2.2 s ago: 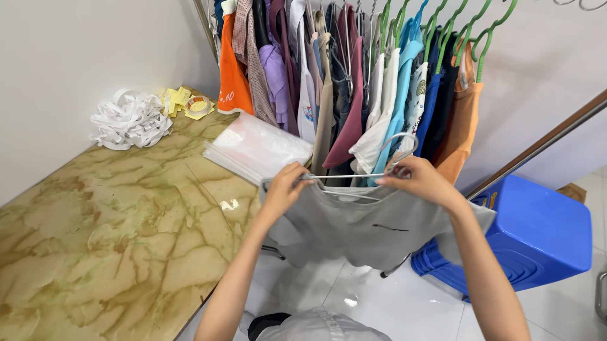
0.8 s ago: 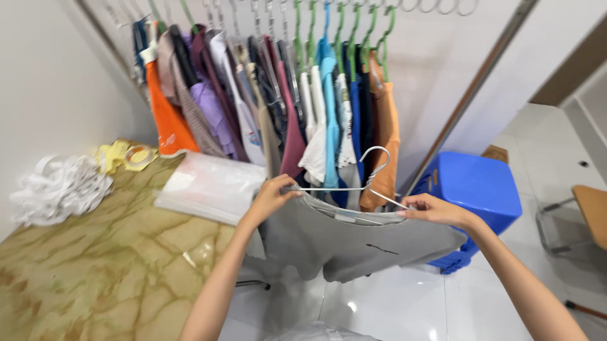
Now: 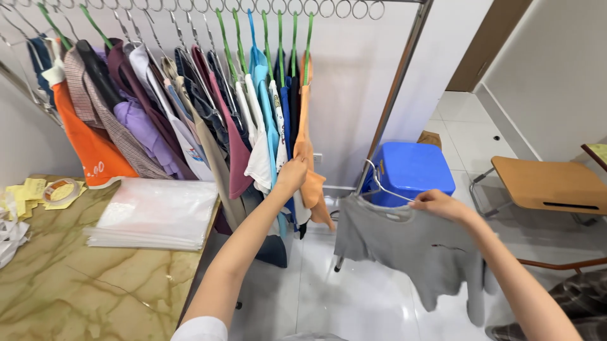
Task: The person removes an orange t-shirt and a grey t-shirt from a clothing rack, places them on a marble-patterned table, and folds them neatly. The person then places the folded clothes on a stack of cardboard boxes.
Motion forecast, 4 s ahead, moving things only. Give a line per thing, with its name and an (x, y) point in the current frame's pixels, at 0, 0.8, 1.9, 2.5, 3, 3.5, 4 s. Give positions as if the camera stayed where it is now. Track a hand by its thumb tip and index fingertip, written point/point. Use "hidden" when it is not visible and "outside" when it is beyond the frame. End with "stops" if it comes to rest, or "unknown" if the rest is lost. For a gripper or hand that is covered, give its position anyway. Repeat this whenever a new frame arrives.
grey t-shirt on a wire hanger: (413, 244) (322, 159) (346, 162) (358, 172) (328, 145) hidden hidden
light orange t-shirt on a green hanger: (307, 166) (296, 128) (321, 133) (321, 133) (321, 133) hidden hidden
left hand: (303, 169)/(304, 166) (302, 152)/(305, 151) (300, 157)/(305, 162) (256, 165)/(263, 168) (119, 252)/(125, 247) outside outside
right hand: (412, 204)/(414, 210) (322, 87)/(330, 75) (343, 123)/(341, 108) (346, 138)/(352, 115) (255, 153)/(246, 141) (153, 237)/(140, 234) (130, 271)/(124, 259)

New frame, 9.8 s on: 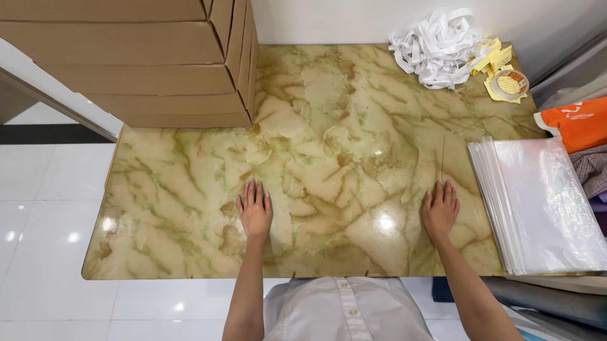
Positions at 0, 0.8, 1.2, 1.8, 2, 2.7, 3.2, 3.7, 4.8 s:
left hand: (268, 195)/(261, 182) (269, 193)/(260, 180) (266, 202)/(289, 181) (329, 198)/(333, 182) (392, 161)/(393, 190) (404, 156)/(402, 209) (386, 138)/(409, 172) (372, 145)/(384, 161) (373, 150)/(388, 152)
right hand: (430, 191)/(438, 180) (428, 190)/(437, 180) (428, 192)/(437, 182) (421, 176)/(423, 171) (389, 158)/(369, 154) (396, 159)/(372, 159) (381, 146)/(365, 181) (360, 151)/(366, 193) (375, 144)/(375, 177)

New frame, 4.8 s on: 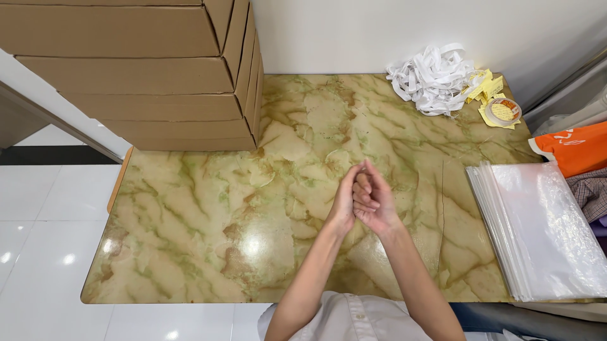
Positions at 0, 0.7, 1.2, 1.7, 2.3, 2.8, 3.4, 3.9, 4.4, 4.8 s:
left hand: (365, 166)/(380, 168) (367, 166)/(378, 171) (369, 160)/(379, 168) (383, 168)/(387, 173) (376, 165)/(383, 173) (362, 159)/(376, 171) (372, 166)/(378, 164) (384, 171)/(380, 164) (377, 174)/(374, 183) (381, 174)/(384, 179)
right hand: (366, 160)/(367, 191) (368, 162)/(357, 201) (344, 177)/(339, 197) (379, 165)/(379, 186) (368, 162)/(368, 184) (370, 162)/(373, 187) (402, 182)/(395, 191) (402, 171)/(385, 159) (360, 178)/(359, 167) (378, 172)/(375, 159)

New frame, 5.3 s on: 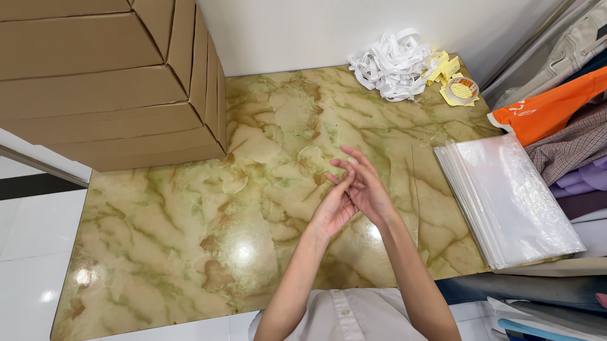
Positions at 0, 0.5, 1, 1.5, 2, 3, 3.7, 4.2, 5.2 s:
left hand: (353, 166)/(360, 172) (354, 165)/(366, 168) (363, 175)/(374, 186) (366, 180)/(370, 186) (370, 153)/(392, 190) (314, 150)/(337, 161) (364, 169)/(365, 187) (349, 161)/(352, 178) (328, 156)/(341, 158)
right hand: (352, 162)/(343, 145) (366, 153)/(356, 141) (365, 159)/(356, 141) (356, 166)/(351, 145) (361, 145)/(343, 161) (341, 172)/(332, 185) (347, 188)/(343, 183) (348, 182)/(342, 184) (347, 163)/(333, 180)

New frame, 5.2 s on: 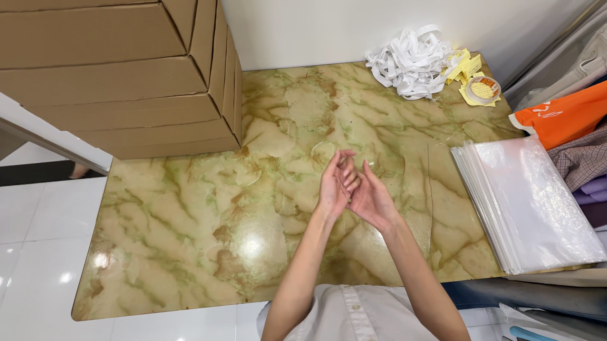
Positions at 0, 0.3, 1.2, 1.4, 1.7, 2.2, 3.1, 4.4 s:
left hand: (341, 152)/(354, 155) (350, 157)/(362, 166) (362, 159)/(354, 180) (365, 161)/(357, 182) (362, 161)/(354, 181) (378, 192)/(379, 160) (383, 168)/(390, 166) outside
right hand: (360, 160)/(345, 177) (351, 165)/(340, 179) (357, 163)/(348, 168) (357, 164)/(348, 167) (356, 164)/(348, 166) (362, 160)/(355, 159) (396, 167)/(391, 163) outside

